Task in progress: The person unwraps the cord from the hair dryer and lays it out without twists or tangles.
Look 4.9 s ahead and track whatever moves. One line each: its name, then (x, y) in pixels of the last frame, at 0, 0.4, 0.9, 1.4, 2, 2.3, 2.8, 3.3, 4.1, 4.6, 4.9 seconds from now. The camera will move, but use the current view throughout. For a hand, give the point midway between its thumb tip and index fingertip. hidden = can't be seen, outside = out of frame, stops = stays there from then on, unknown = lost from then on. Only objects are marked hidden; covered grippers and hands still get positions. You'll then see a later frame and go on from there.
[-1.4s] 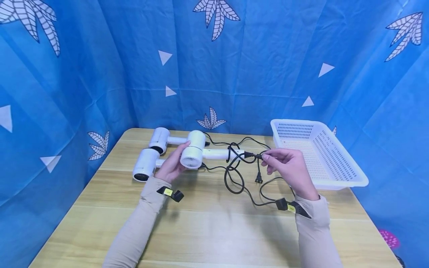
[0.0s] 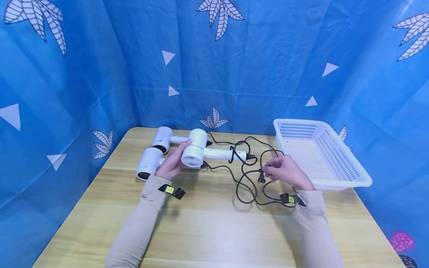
white hair dryer with black cord: (199, 150) (200, 150) (200, 150) (197, 147) (194, 145) (194, 144) (195, 145) (196, 146) (200, 151) (195, 149) (189, 145)
left hand: (190, 142) (191, 143) (190, 143) (188, 141) (185, 139) (184, 139) (185, 139) (187, 140) (190, 144) (186, 142) (180, 139)
right hand: (261, 170) (267, 161) (272, 150) (276, 145) (280, 156) (276, 162) (273, 167) (274, 160) (282, 126) (295, 119) (299, 131)

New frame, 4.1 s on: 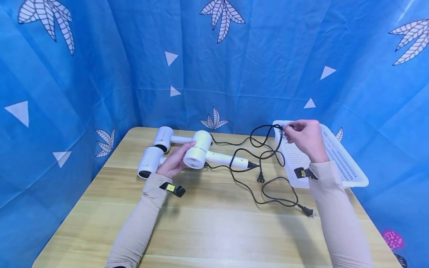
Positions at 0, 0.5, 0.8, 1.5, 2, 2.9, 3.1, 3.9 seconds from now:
white hair dryer with black cord: (202, 151) (198, 149) (192, 146) (170, 160) (170, 175) (162, 177) stops
left hand: (193, 144) (188, 142) (182, 139) (158, 155) (157, 173) (149, 174) (148, 174) (148, 170)
right hand: (282, 127) (294, 121) (298, 133) (300, 161) (294, 170) (320, 188) (331, 196) (324, 213)

